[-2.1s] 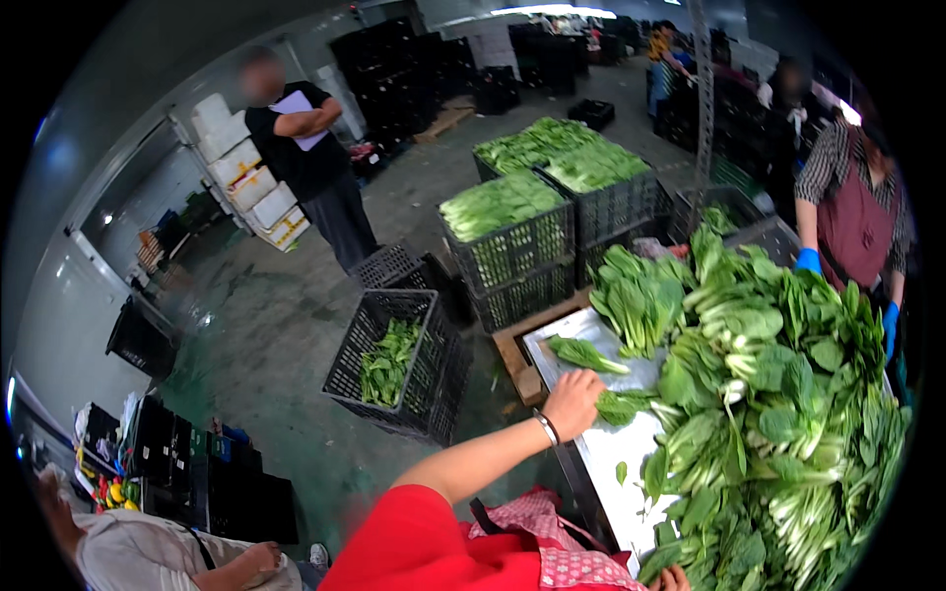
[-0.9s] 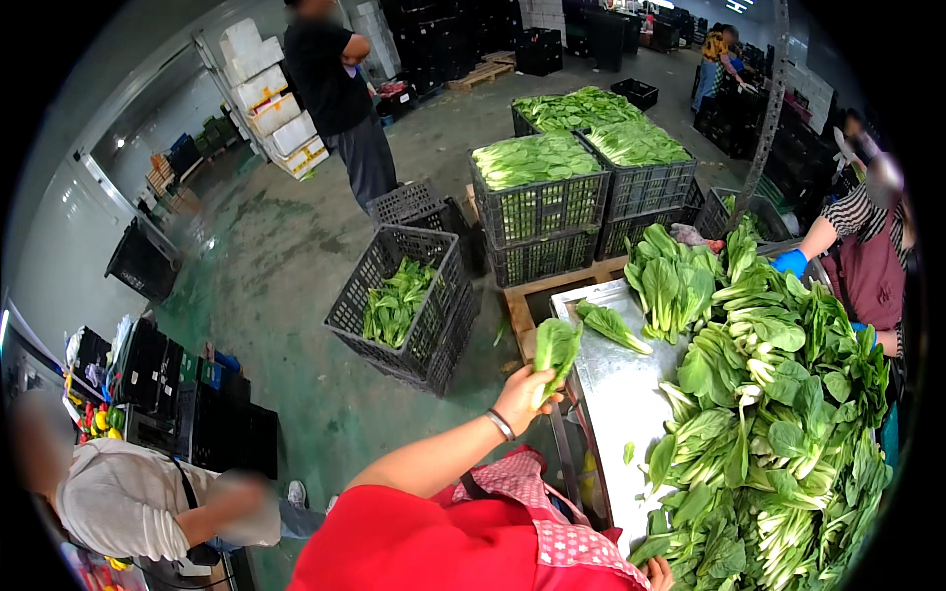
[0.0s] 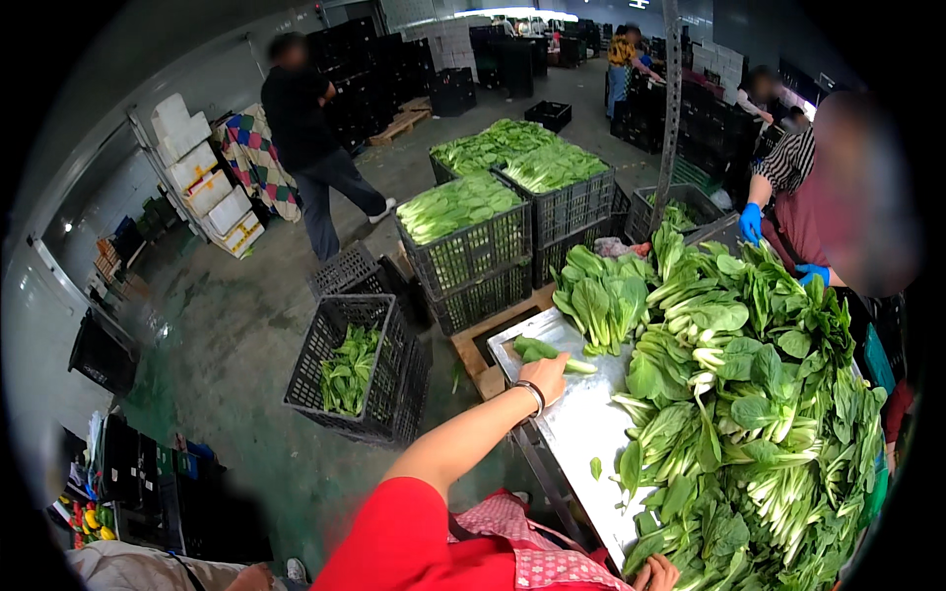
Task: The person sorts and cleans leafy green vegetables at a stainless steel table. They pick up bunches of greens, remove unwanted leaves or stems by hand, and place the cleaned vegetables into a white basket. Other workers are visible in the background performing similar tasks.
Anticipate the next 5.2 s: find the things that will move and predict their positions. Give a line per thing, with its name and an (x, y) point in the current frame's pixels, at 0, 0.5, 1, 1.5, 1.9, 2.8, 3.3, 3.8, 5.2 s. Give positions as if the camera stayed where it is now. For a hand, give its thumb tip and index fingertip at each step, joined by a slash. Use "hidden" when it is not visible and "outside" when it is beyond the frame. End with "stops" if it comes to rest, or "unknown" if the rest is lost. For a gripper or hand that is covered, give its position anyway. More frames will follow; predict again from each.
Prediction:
bunch of bok choy: (544, 353) (595, 400) (642, 472) (636, 478) (644, 483) (652, 499) (662, 507) (668, 505) (681, 484)
left hand: (563, 377)/(568, 352) (581, 440)/(595, 424) (606, 504)/(631, 489) (623, 513)/(621, 506) (624, 517)/(623, 505) (623, 524)/(625, 512) (639, 530)/(639, 521) (640, 531)/(639, 525) (675, 513)/(683, 516)
right hand: (645, 567)/(653, 557) (658, 550)/(666, 536) (627, 517)/(623, 515) (620, 526)/(624, 518) (627, 524)/(626, 517) (625, 537)/(628, 526) (631, 541)/(634, 532) (638, 543)/(644, 532) outside

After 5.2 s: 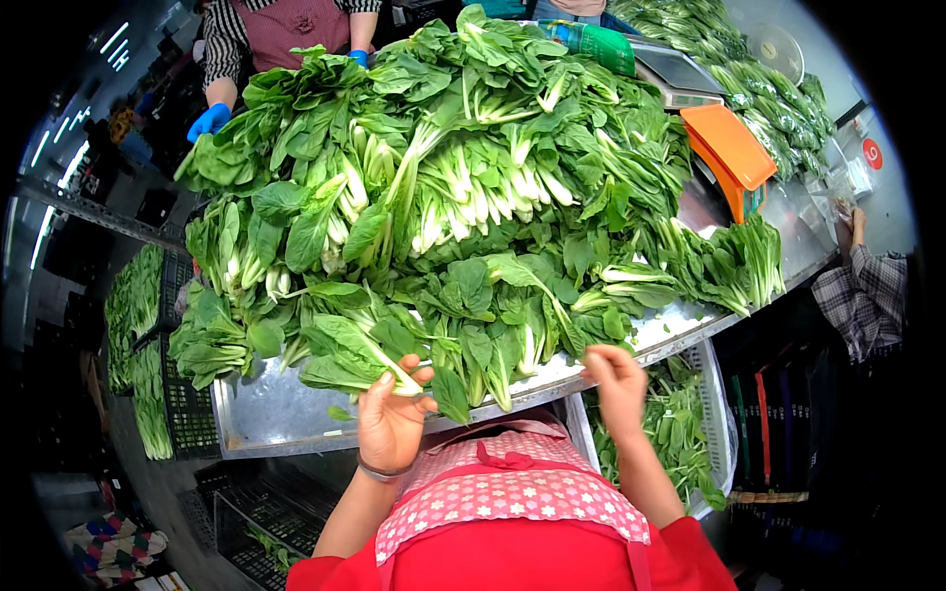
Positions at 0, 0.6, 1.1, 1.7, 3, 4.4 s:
bunch of bok choy: (355, 358) (356, 384) (399, 365) (421, 364) (383, 372) (376, 363)
left hand: (386, 375)/(400, 360) (419, 389)/(420, 375) (466, 381)/(458, 365) (468, 387)/(473, 370) (439, 406)/(435, 381) (397, 383)/(410, 362)
right hand: (599, 360)/(597, 356) (494, 341)/(496, 330) (477, 394)/(482, 382) (495, 393)/(502, 385) (520, 393)/(518, 393) (481, 393)/(497, 391)

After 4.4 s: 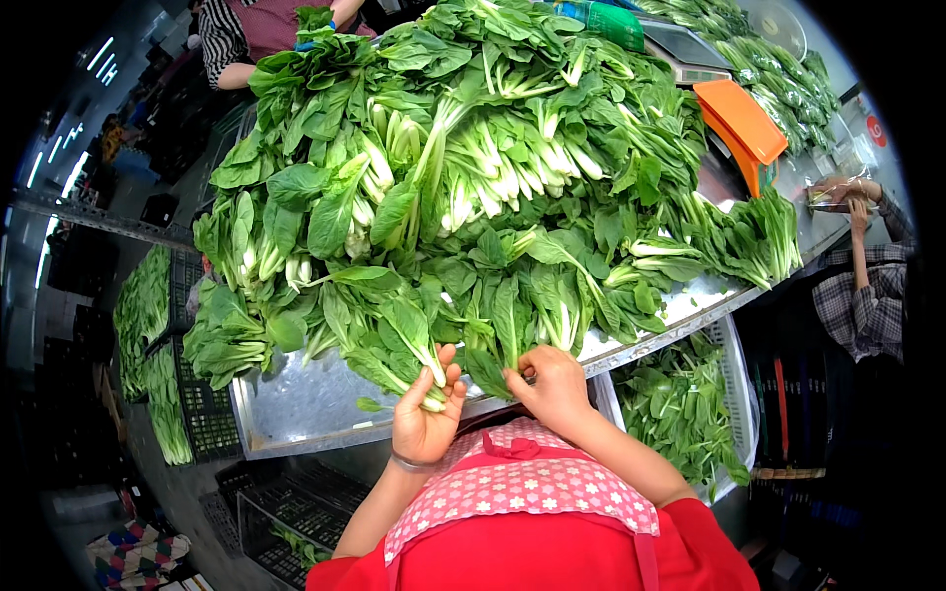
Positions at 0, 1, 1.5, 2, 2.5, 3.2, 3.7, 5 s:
bunch of bok choy: (402, 352) (465, 352) (471, 337) (472, 339) (415, 355) (421, 352) (376, 364) (389, 334)
left hand: (426, 370)/(437, 348) (521, 383)/(512, 360) (504, 382)/(490, 356) (503, 380)/(492, 354) (458, 389)/(459, 366) (470, 386)/(468, 362) (425, 378)/(417, 357) (436, 361)/(447, 338)
right hand: (512, 374)/(527, 371) (534, 389)/(543, 375) (535, 385)/(533, 371) (531, 384)/(532, 363) (490, 404)/(494, 369) (487, 348)/(498, 340) (534, 320)/(544, 324) (670, 383)/(668, 372)

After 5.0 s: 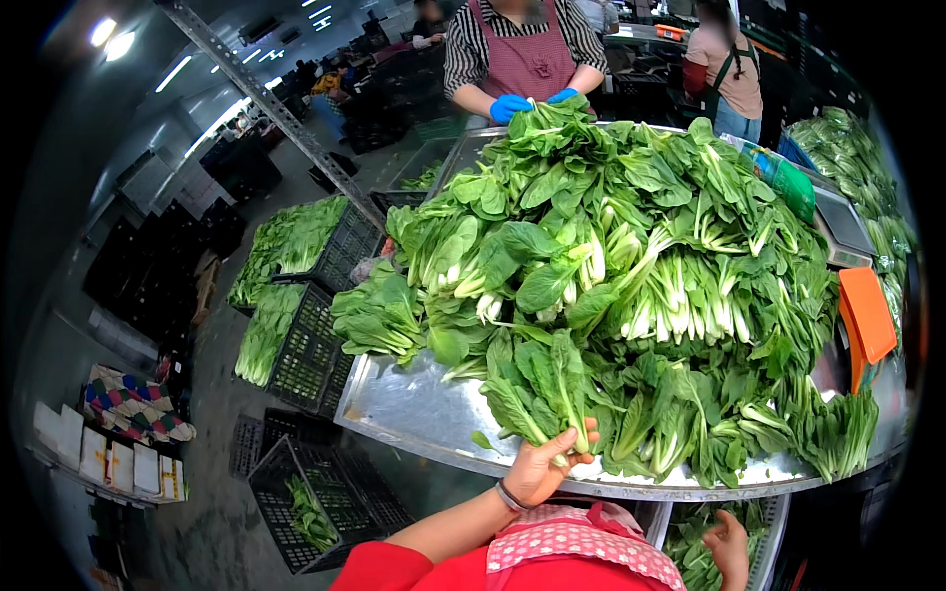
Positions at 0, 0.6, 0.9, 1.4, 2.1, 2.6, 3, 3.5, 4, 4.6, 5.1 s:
bunch of bok choy: (541, 393) (527, 399) (519, 412) (552, 411) (577, 420) (556, 420) (569, 420) (548, 403) (530, 409) (563, 419) (559, 411)
small leafy green sprig: hidden hidden hidden hidden hidden hidden hidden (623, 416) (651, 410) (624, 423) (625, 427)
left hand: (568, 432)/(583, 418) (556, 442)/(565, 428) (547, 450)/(555, 437) (585, 463)/(583, 443) (580, 464)/(581, 445) (579, 472)/(591, 450) (587, 465)/(598, 453) (563, 452)/(573, 426) (555, 455)/(559, 431) (593, 471)/(599, 447) (581, 458)/(583, 439)
right hand: (716, 533)/(720, 523) (614, 454)/(635, 461) (612, 454)/(621, 460) (609, 466)/(610, 459) (590, 477)/(594, 465) (592, 480)/(605, 465) (657, 504)/(658, 498) (638, 455)/(637, 455) (648, 441)/(640, 444) (623, 461)/(623, 458) (603, 474)/(616, 464)

